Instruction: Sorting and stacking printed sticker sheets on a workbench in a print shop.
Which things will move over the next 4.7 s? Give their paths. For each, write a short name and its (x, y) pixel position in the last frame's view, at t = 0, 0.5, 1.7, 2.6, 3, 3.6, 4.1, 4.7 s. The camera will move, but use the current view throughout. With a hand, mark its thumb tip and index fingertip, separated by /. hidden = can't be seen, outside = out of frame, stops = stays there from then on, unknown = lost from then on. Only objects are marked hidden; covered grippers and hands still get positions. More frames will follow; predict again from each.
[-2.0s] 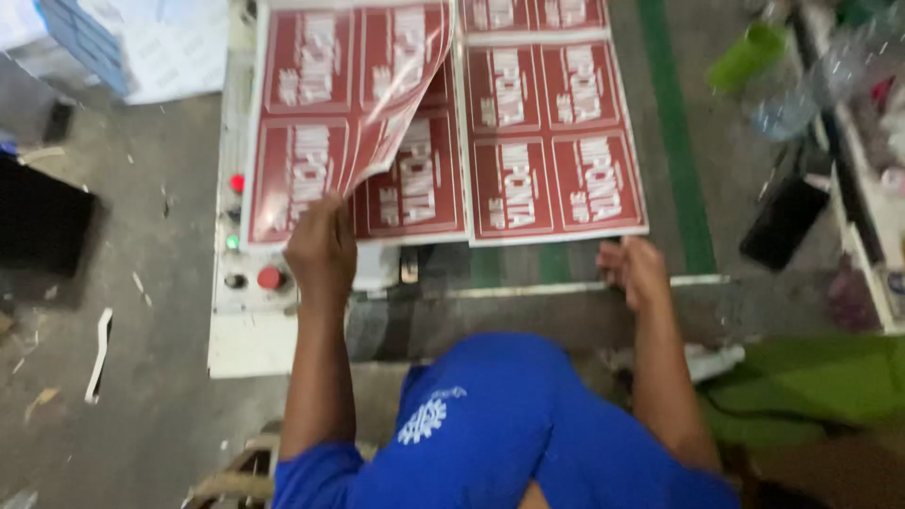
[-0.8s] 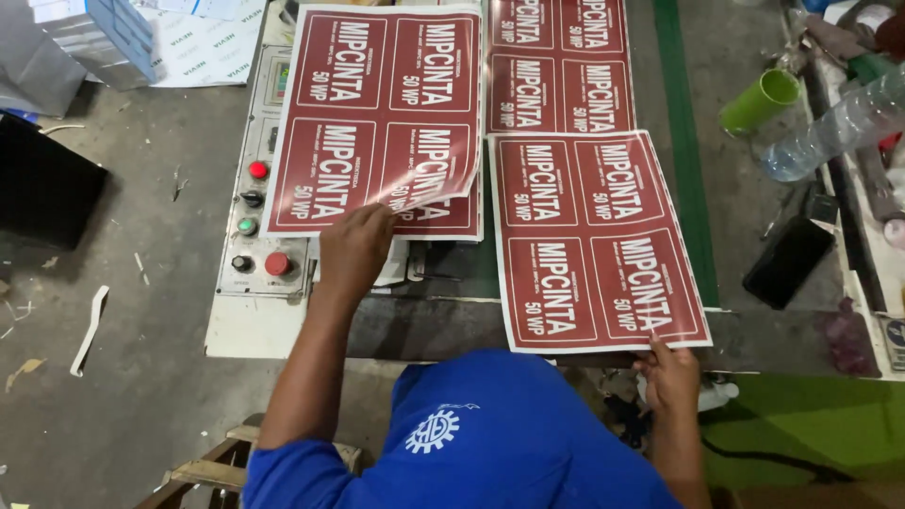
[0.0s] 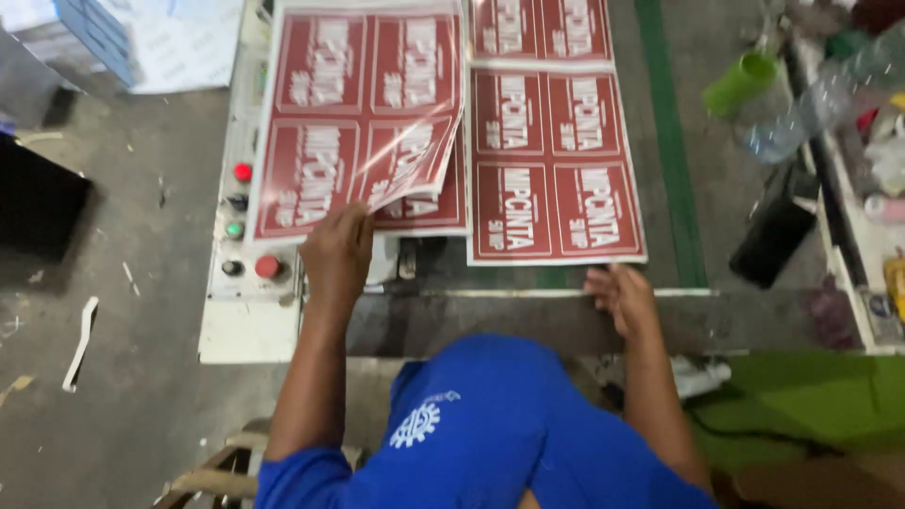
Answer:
red MIPCINTA sticker sheet: (361, 120) (415, 177) (553, 203) (547, 82) (547, 82) (547, 82) hidden hidden
red MIPCINTA sticker sheet: hidden (277, 145) (336, 95) (357, 95) (411, 111) (557, 164) (563, 154) (564, 63)
red MIPCINTA sticker sheet: hidden hidden hidden hidden (274, 147) (351, 92) (360, 86) (364, 81)
left hand: (369, 214)/(364, 211) (472, 272)/(471, 259) (377, 223)/(374, 222) (375, 210)/(372, 206) (473, 254)/(469, 235) (382, 219)/(373, 207) (382, 225)/(377, 191) (366, 181)/(350, 185)
right hand: (615, 263)/(605, 263) (508, 277)/(499, 265) (626, 310)/(627, 299) (583, 227)/(578, 223) (498, 241)/(485, 242) (621, 278)/(619, 273) (607, 288)/(607, 282) (594, 223)/(593, 216)

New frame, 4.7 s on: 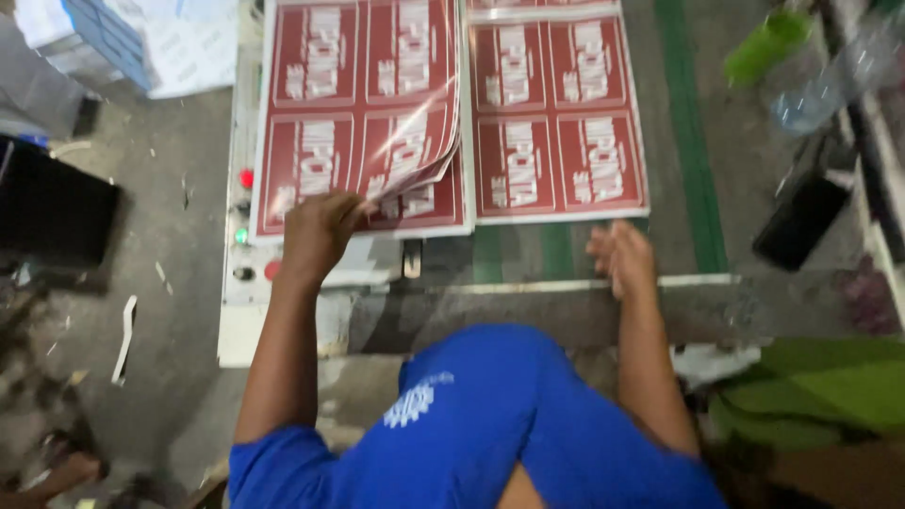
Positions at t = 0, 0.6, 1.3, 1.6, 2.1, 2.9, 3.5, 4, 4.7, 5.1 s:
red MIPCINTA sticker sheet: (361, 113) (385, 101) (566, 164) (571, 172) (559, 109) (543, 50) (543, 50) hidden hidden hidden
red MIPCINTA sticker sheet: hidden hidden (375, 102) (375, 109) (358, 102) (406, 156) (572, 192) (556, 140) (539, 65) (539, 65)
red MIPCINTA sticker sheet: hidden hidden hidden hidden hidden (288, 137) (356, 103) (360, 111) (388, 120) (434, 145)
left hand: (372, 205)/(357, 209) (431, 228)/(431, 208) (412, 250)/(399, 210) (382, 222)/(383, 211) (370, 210)/(367, 199) (457, 255)/(456, 230) (384, 227)/(381, 211) (383, 234)/(376, 227) (445, 248)/(444, 229) (491, 278)/(487, 249)
right hand: (614, 227)/(613, 218) (519, 252)/(511, 228) (636, 281)/(631, 277) (635, 278)/(631, 271) (611, 211)/(604, 207) (558, 245)/(551, 238) (656, 297)/(654, 291) (622, 241)/(620, 235) (532, 255)/(525, 241) (526, 256)/(518, 249)

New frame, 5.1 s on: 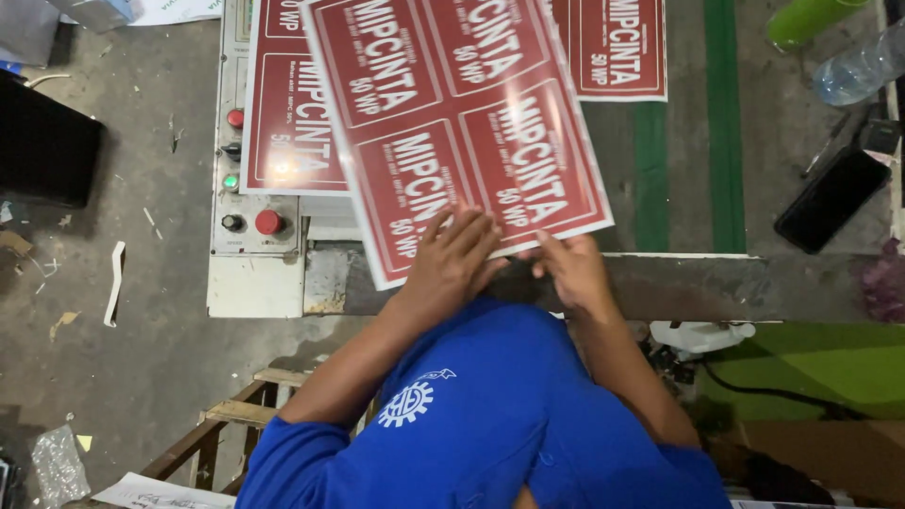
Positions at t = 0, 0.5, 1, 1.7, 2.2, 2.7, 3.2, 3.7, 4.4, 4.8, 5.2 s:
red MIPCINTA sticker sheet: (452, 120) (607, 161) (597, 129) (572, 26) (572, 26) (572, 26) hidden hidden hidden hidden hidden
red MIPCINTA sticker sheet: (290, 113) (369, 80) (381, 76) (336, 49) (346, 146) (555, 161) (575, 149) (577, 38) (577, 38) (577, 38) hidden
red MIPCINTA sticker sheet: hidden hidden hidden hidden (275, 114) (346, 68) (356, 70) (341, 73) (439, 135) (586, 168) (589, 147)
red MIPCINTA sticker sheet: hidden hidden hidden hidden hidden hidden hidden hidden (281, 89) (357, 49) (364, 83)
left hand: (499, 259)/(497, 228) (399, 206)/(391, 183) (396, 199)/(391, 189) (408, 196)/(405, 180) (492, 258)/(489, 230) (414, 213)/(402, 176) (390, 191)/(390, 181) (369, 186)/(368, 173) (440, 227)/(440, 202) (374, 191)/(375, 176) (364, 175)/(359, 174)
right hand: (536, 235)/(528, 226) (659, 279)/(655, 274) (635, 231)/(633, 223) (598, 235)/(590, 224) (536, 230)/(525, 222) (671, 259)/(674, 251) (644, 249)/(643, 242) (632, 195)/(626, 188) (570, 226)/(562, 215) (670, 268)/(666, 263) (650, 273)/(647, 265)

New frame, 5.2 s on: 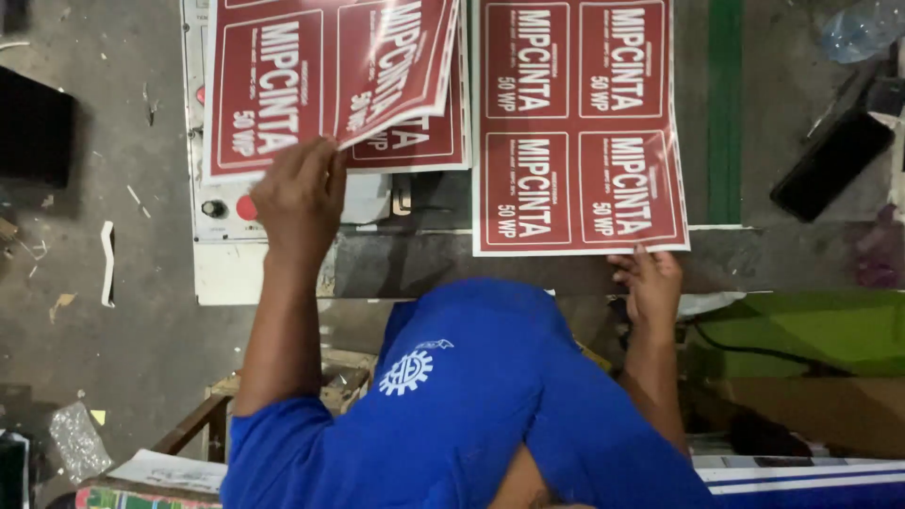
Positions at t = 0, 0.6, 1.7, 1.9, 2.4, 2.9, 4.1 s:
red MIPCINTA sticker sheet: (575, 124) outside outside outside hidden hidden hidden
red MIPCINTA sticker sheet: (332, 57) (328, 62) (582, 141) (580, 152) (575, 85) (575, 25) hidden
red MIPCINTA sticker sheet: hidden outside (322, 22) (323, 35) (340, 61) (356, 49) (588, 143)
left hand: (340, 158)/(334, 156) (372, 200)/(372, 185) (365, 178)/(359, 166) (350, 161)/(352, 146) (355, 155)/(355, 147) (413, 197)/(412, 179) (350, 162)/(349, 154)
right hand: (639, 247)/(636, 238) (619, 180)/(611, 173) (642, 254)/(644, 242) (633, 266)/(632, 255) (614, 189)/(614, 185) (559, 200)/(555, 186) (641, 262)/(640, 253)

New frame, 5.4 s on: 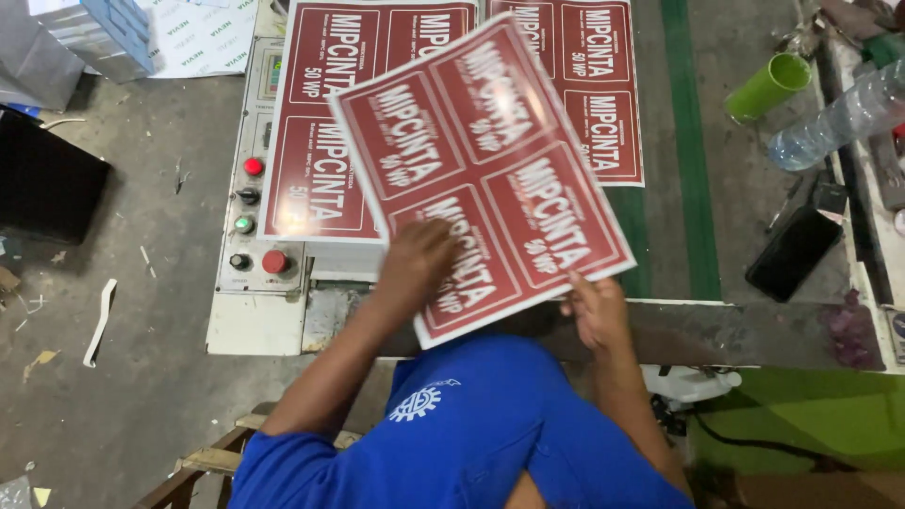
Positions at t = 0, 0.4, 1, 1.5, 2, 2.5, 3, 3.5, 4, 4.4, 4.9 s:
red MIPCINTA sticker sheet: (478, 175) (599, 203) (604, 176) (573, 121) (573, 121) (573, 121) (573, 121) hidden hidden hidden hidden
red MIPCINTA sticker sheet: (318, 120) (381, 120) (392, 127) (385, 114) (440, 173) (586, 191) (600, 225) (592, 163) (586, 98) stops
red MIPCINTA sticker sheet: hidden hidden hidden hidden (307, 160) (391, 116) (393, 110) (398, 116) (407, 126) (424, 171) (586, 201)
red MIPCINTA sticker sheet: hidden hidden hidden hidden hidden hidden hidden hidden hidden (324, 38) (380, 111)
left hand: (463, 258)/(460, 243) (399, 247)/(396, 223) (386, 234)/(388, 224) (395, 234)/(395, 220) (509, 283)/(503, 252) (414, 249)/(416, 226) (410, 233)/(408, 225) (405, 227)/(407, 217) (442, 246)/(444, 229) (485, 276)/(476, 246) (391, 239)/(394, 223)
right hand: (574, 273)/(570, 272) (645, 309)/(642, 305) (620, 296)/(621, 287) (623, 294)/(615, 287) (538, 264)/(531, 254) (647, 306)/(645, 301) (654, 337)/(652, 332) (625, 252)/(621, 250) (560, 268)/(555, 255) (529, 255)/(521, 249) (647, 304)/(646, 296)

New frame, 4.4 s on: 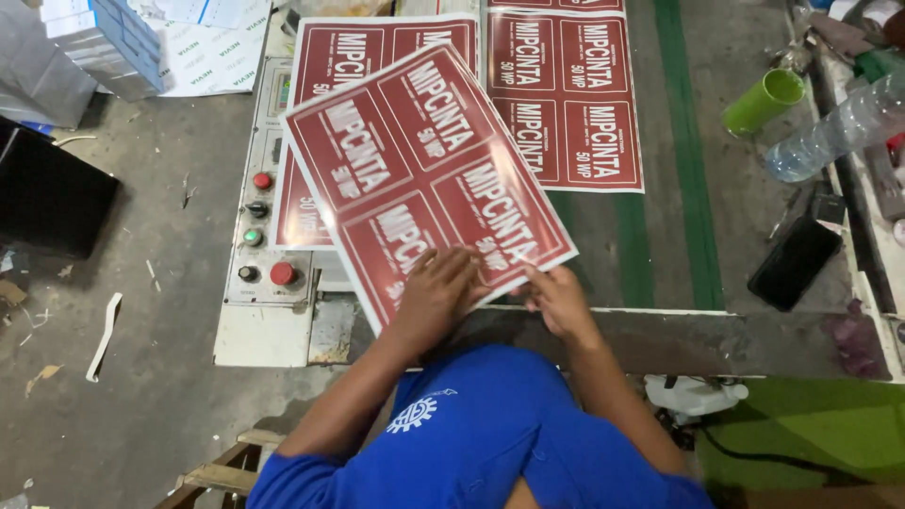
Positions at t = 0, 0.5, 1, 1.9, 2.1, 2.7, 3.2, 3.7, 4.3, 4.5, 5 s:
red MIPCINTA sticker sheet: (426, 187) (580, 216) (575, 192) (567, 111) (567, 111) (567, 111) hidden hidden hidden hidden hidden
red MIPCINTA sticker sheet: (332, 68) (384, 134) (385, 131) (437, 188) (473, 189) (592, 240) (578, 201) (558, 140) stops
red MIPCINTA sticker sheet: hidden hidden hidden (310, 148) (310, 148) (387, 132) (403, 150) (379, 119) (503, 181) (563, 198) (579, 237)
red MIPCINTA sticker sheet: hidden hidden hidden hidden hidden hidden hidden hidden (346, 143) (381, 145) (382, 145)
left hand: (484, 290)/(475, 261) (393, 256)/(396, 240) (388, 228)/(381, 226) (513, 299)/(510, 279) (470, 274)/(472, 262) (391, 241)/(395, 231) (404, 244)/(402, 234) (416, 245)/(420, 226) (444, 270)/(443, 247) (413, 270)/(405, 236) (401, 251)/(394, 245)
right hand: (527, 271)/(519, 266) (644, 319)/(643, 311) (623, 295)/(621, 293) (535, 279)/(528, 271) (571, 286)/(569, 278) (650, 339)/(649, 335) (624, 298)/(621, 296) (618, 278)/(611, 269) (587, 285)/(585, 279) (631, 310)/(629, 304) (639, 345)/(636, 340)

